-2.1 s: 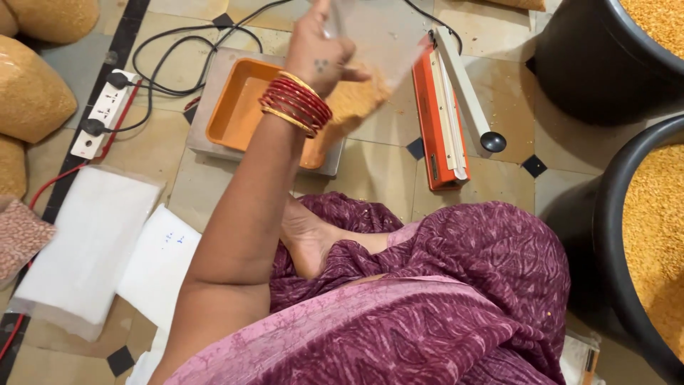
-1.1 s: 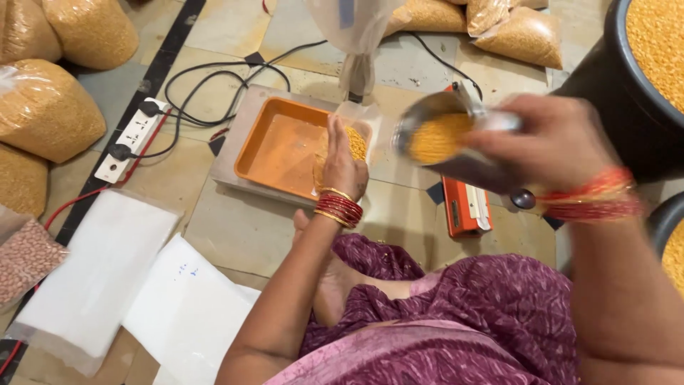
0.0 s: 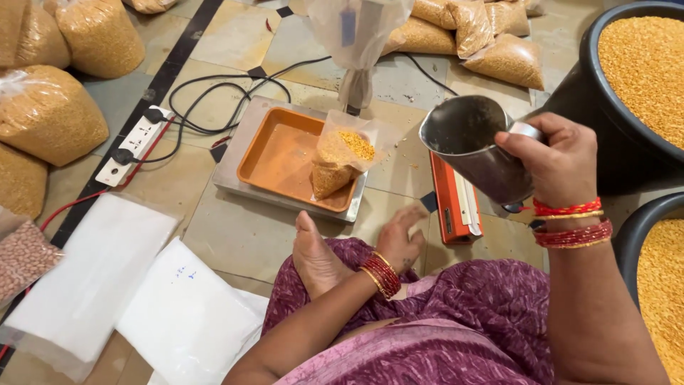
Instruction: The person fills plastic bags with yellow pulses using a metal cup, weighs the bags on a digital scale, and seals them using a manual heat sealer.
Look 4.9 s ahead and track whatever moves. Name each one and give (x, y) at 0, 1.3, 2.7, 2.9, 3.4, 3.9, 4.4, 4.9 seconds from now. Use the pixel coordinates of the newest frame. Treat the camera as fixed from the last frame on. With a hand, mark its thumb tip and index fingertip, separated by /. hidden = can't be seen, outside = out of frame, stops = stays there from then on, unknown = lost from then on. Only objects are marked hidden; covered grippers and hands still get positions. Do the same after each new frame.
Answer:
clear plastic bag of yellow pulses: (342, 158) (342, 158) (342, 137) (343, 134) (347, 128) stops
steel cup with handle: (479, 148) hidden hidden hidden (683, 307) stops
left hand: (414, 232)/(422, 214) (395, 226)/(399, 213) (367, 166)/(371, 142) (366, 178)/(372, 148) (375, 197)/(379, 172) (375, 191)/(376, 170) (357, 184)/(358, 157) (375, 164)/(374, 136)

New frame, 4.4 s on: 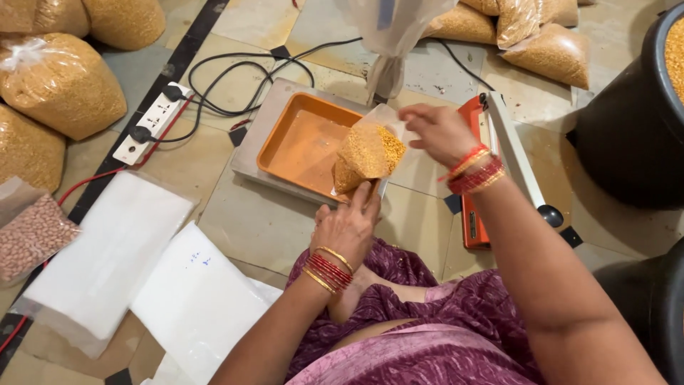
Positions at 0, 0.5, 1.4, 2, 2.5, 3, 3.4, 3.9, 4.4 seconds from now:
clear plastic bag of yellow pulses: (368, 155) (368, 155) (450, 185) (448, 219) (435, 217) (420, 213) (438, 200) (447, 190) (449, 183)
left hand: (371, 219)/(374, 191) (391, 199)/(392, 170) (454, 166)/(434, 156) (426, 203)/(436, 201) (404, 185)/(403, 192) (400, 180)/(398, 183) (435, 254)/(435, 243) (417, 228)/(431, 215) (419, 227)/(430, 213)
right hand: (411, 120)/(402, 119) (485, 227)/(476, 225) (515, 190)/(518, 148) (474, 226)/(471, 220) (475, 218)/(470, 219) (431, 224)/(442, 202) (469, 194)/(478, 195) (498, 195)/(496, 191) (508, 197)/(512, 181)

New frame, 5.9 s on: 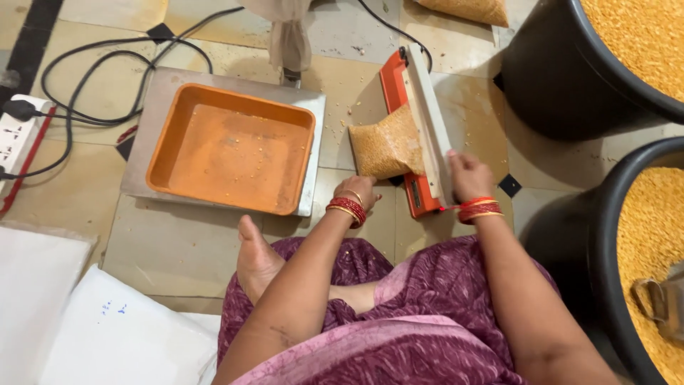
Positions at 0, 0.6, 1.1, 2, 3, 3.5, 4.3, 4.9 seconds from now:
clear plastic bag of yellow pulses: (387, 147) (394, 145) (392, 146) (498, 174) hidden hidden hidden hidden
orange heat sealer with grey lever: (422, 130) (434, 118) stops
left hand: (381, 197)/(373, 187) (389, 197)/(381, 188) (387, 187)/(375, 188) (361, 147)/(359, 144) (199, 278)/(170, 261) (206, 316)/(165, 304) (170, 332)/(173, 319) (192, 323)/(174, 315)
right hand: (455, 149)/(457, 152) (441, 150)/(440, 142) (418, 162)/(401, 181) (554, 108)/(548, 133) (478, 212)/(465, 211) (443, 214)/(432, 214) stops

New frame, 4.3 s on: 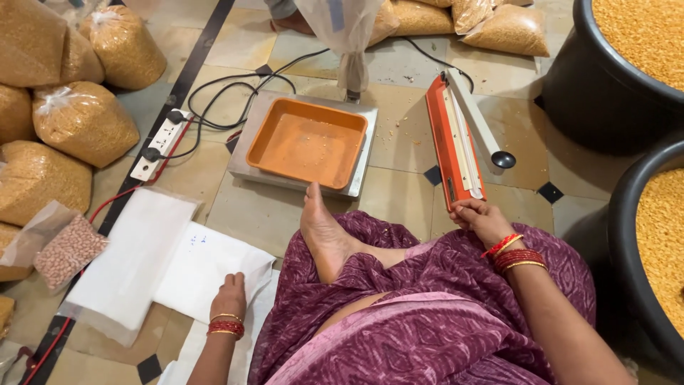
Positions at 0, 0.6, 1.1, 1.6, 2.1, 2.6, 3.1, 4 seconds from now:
bunch of empty white plastic bags: (212, 273) (213, 270) (213, 270) (213, 271) (214, 271) (205, 249) (208, 265) (211, 266)
left hand: (238, 292)/(241, 283) (254, 290)/(243, 283) (245, 289)/(242, 282) (243, 291)/(243, 282) (245, 287)/(245, 281) (194, 253)/(197, 252) (241, 274)/(234, 281) (242, 295)/(243, 285)

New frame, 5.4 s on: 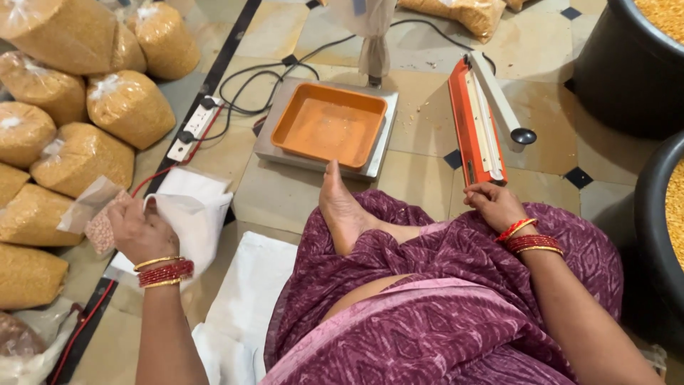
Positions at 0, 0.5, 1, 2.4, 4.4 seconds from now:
steel cup with handle: hidden hidden hidden outside (589, 212)
clear plastic bag for pulses: hidden hidden (230, 233) (420, 156) (402, 163)
bunch of empty white plastic bags: (190, 222) (250, 225) (262, 234) stops
left hand: (147, 204)/(145, 207) (211, 245)/(204, 252) (219, 235)/(217, 244) (370, 143)/(362, 148) (428, 199)/(439, 185)
right hand: (473, 196)/(468, 194) (471, 198)/(467, 196) (466, 199)/(462, 198) outside (671, 217)/(663, 217)

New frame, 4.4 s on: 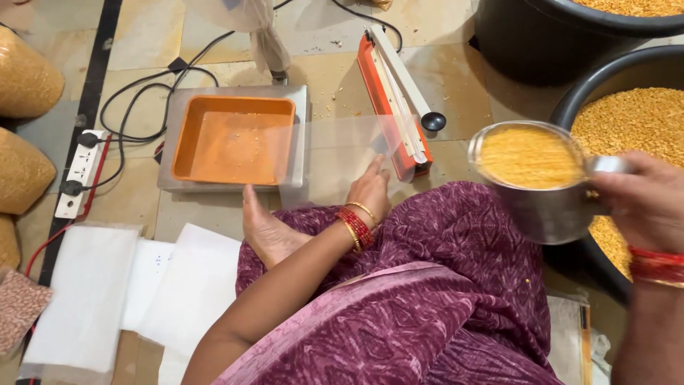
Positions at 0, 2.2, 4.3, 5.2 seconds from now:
steel cup with handle: (537, 182) (362, 100) hidden hidden
clear plastic bag for pulses: (342, 160) (287, 121) (282, 113) (289, 126)
left hand: (378, 195)/(386, 176) (294, 148)/(279, 93) (310, 149)/(310, 118) (320, 118)/(307, 116)
right hand: (613, 179)/(605, 179) (368, 91)/(371, 72) (627, 65)/(634, 75) (534, 43)/(521, 52)

